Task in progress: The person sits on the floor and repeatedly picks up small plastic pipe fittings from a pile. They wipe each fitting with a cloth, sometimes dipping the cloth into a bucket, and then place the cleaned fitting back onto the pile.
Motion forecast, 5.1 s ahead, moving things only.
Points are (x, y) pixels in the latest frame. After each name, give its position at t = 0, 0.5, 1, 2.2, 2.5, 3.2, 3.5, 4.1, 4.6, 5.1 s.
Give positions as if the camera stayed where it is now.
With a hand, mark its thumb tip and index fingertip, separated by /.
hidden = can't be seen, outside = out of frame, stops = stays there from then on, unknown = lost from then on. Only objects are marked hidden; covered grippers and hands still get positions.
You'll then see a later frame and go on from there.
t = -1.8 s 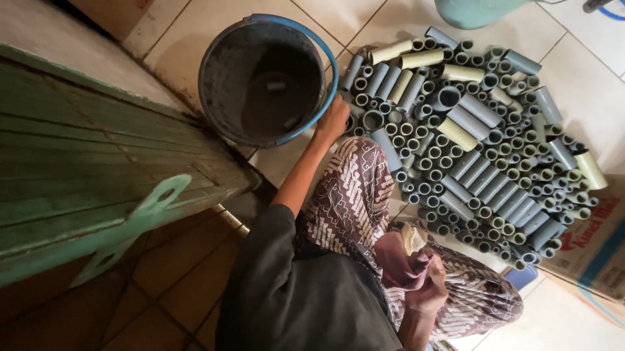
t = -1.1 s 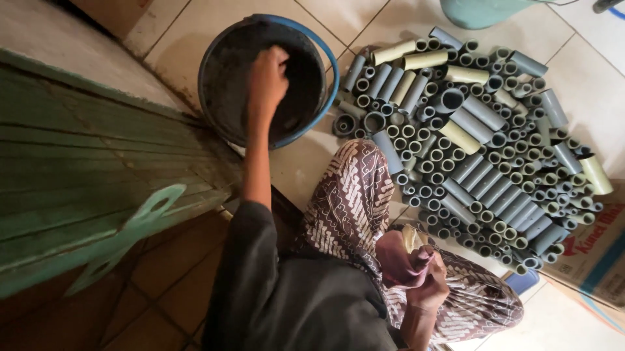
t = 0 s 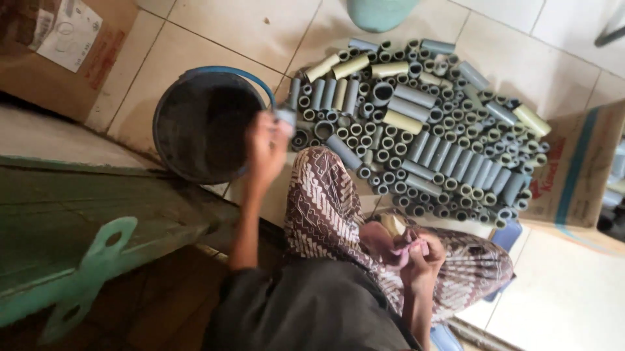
pink and cream cloth: (393, 242) (424, 262) (421, 285) (399, 271) (402, 271) (402, 268) (407, 266) (403, 265) (400, 258) (378, 252)
small gray pipe fitting: (284, 120) (403, 245) (402, 253) (386, 249) (390, 252) (386, 256) (381, 258) (382, 262) (383, 249) (351, 239)
left hand: (283, 127)/(282, 127) (405, 259)/(410, 240) (402, 261)/(408, 242) (388, 252)/(396, 229) (392, 263)/(392, 242) (381, 258)/(393, 242) (382, 261)/(393, 257) (383, 270)/(392, 255) (379, 253)/(386, 238) (360, 249)/(358, 227)
right hand: (413, 246)/(416, 237) (422, 245)/(426, 244) (418, 272)/(418, 270) (404, 259)/(405, 257) (404, 259)/(403, 258) (399, 261)/(399, 259) (396, 262)/(400, 262) (401, 269)/(400, 267) (382, 268)/(377, 265) (367, 259)/(367, 256)

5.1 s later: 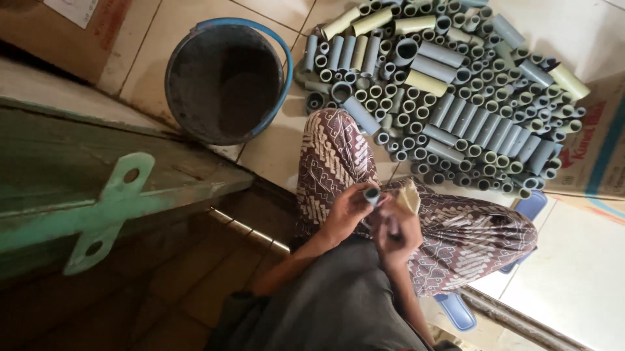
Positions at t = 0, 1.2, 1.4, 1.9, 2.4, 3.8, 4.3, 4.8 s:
black bucket with blue handle: (226, 84) (226, 84) (226, 84) (226, 84) (226, 84) (233, 98) (224, 77) (203, 71)
pink and cream cloth: (396, 209) (408, 207) (409, 205) (409, 205) (410, 205) (402, 210) stops
small gray pipe fitting: (369, 196) (341, 86) (342, 87) (340, 87) (342, 90) stops
left hand: (378, 207)/(376, 185) (341, 92)/(347, 82) (340, 92)/(347, 84) (339, 89)/(342, 85) (340, 92)/(338, 91) (260, 143)/(268, 143) (251, 130)/(255, 125) (266, 113)/(240, 94)
right hand: (385, 216)/(385, 214) (433, 198)/(434, 197) (434, 199)/(436, 196) (438, 200)/(440, 197) (441, 201)/(443, 198) (429, 201)/(431, 198) (430, 201)/(432, 199) (436, 205)/(439, 202)

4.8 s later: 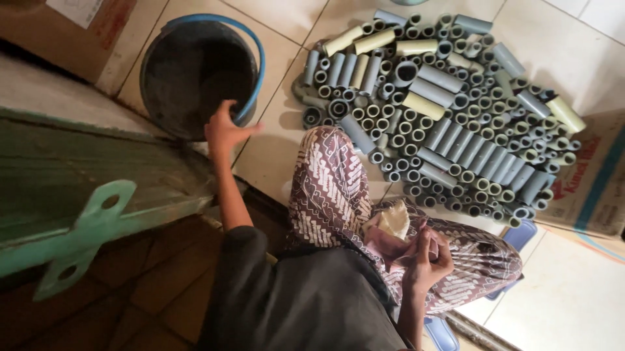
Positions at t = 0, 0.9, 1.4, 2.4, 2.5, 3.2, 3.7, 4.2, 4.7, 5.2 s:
pink and cream cloth: (393, 237) (397, 235) (398, 234) (410, 234) (406, 229) (420, 262) (422, 264) (430, 272) (428, 275) (431, 280)
small gray pipe reducer fitting: hidden hidden hidden (340, 145) (374, 178) (408, 237) (412, 242) (416, 255) (412, 247) (419, 250)
left hand: (261, 126)/(237, 104) (245, 111)/(239, 106) (244, 108)/(233, 114) (331, 152)/(327, 152) (365, 187)/(363, 171) (410, 244)/(415, 222) (411, 251)/(410, 216) (419, 269)/(426, 244) (408, 259)/(407, 242) (410, 263)/(411, 248)
right hand: (423, 233)/(426, 231) (431, 233)/(434, 231) (428, 229)/(431, 227) (426, 235)/(432, 233) (418, 228)/(427, 228) (424, 256)/(427, 250) (415, 263)/(418, 260) (430, 271)/(435, 267) (425, 262)/(427, 261) (436, 266)/(437, 267)

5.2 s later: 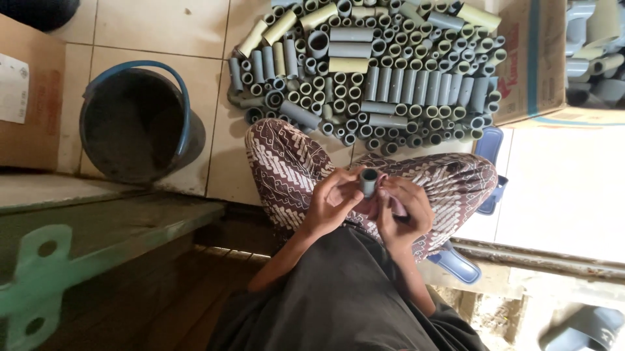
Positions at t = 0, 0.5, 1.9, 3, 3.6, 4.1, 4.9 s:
pink and cream cloth: (381, 201) (386, 199) (385, 205) (387, 199) (370, 211) (375, 195) (382, 195)
small gray pipe reducer fitting: (368, 181) (364, 187) (364, 183) (363, 187) (354, 181) (353, 181) (363, 183)
left hand: (366, 197)/(362, 183) (368, 204)/(362, 186) (360, 193)/(359, 178) (364, 203)/(360, 181) (360, 190)/(357, 159) (355, 192)/(350, 167) (366, 197)/(367, 173)
right hand: (380, 186)/(382, 186) (376, 188)/(377, 189) (376, 192)/(377, 194) (379, 185)/(380, 184) (371, 192)/(364, 186) (366, 182)/(371, 179) (376, 182)/(380, 177)

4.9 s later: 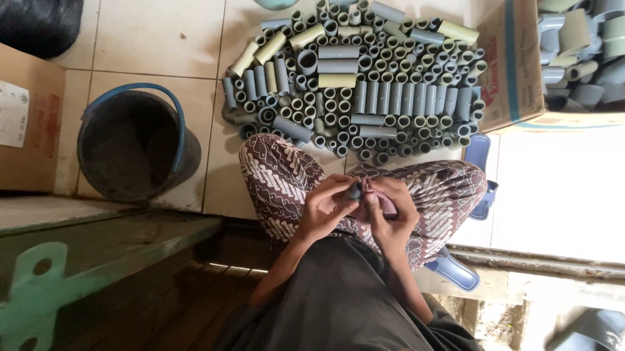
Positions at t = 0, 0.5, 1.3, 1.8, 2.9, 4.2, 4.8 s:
pink and cream cloth: (373, 203) (371, 205) (378, 207) (369, 230) (357, 210) (369, 206) (356, 238)
small gray pipe reducer fitting: (354, 192) (353, 194) (354, 193) (359, 212) (348, 193) (348, 197) (353, 216)
left hand: (358, 205)/(358, 182) (357, 207)/(355, 192) (363, 205)/(357, 171) (362, 223)/(369, 207) (353, 204)/(348, 181) (353, 202)/(348, 187) (355, 224)/(361, 204)
right hand: (366, 190)/(370, 185) (362, 201)/(366, 182) (370, 196)/(368, 187) (370, 205)/(364, 202) (355, 197)/(359, 194) (356, 205)/(359, 207) (362, 223)/(361, 234)

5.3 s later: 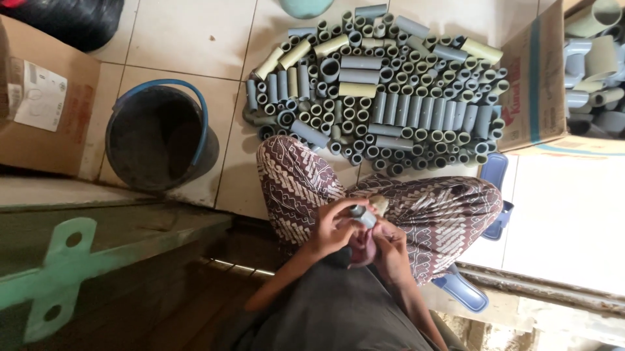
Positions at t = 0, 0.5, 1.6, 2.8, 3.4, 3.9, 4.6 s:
pink and cream cloth: (364, 241) (370, 230) (372, 220) (375, 225) (379, 225) (379, 209) (416, 206)
small gray pipe reducer fitting: (362, 215) (361, 201) (354, 206) (360, 199) (365, 200) (362, 195) (335, 12)
left hand: (367, 224)/(367, 200) (366, 212)/(359, 187) (362, 218)/(355, 199) (367, 215)/(361, 195) (365, 216)/(359, 200) (365, 209)/(359, 193) (341, 14)/(341, 1)
right hand: (372, 225)/(363, 238) (367, 215)/(359, 227) (364, 214)/(368, 207) (371, 216)/(372, 214) (369, 215)/(372, 215) (370, 201)/(370, 204) (459, 205)/(455, 200)

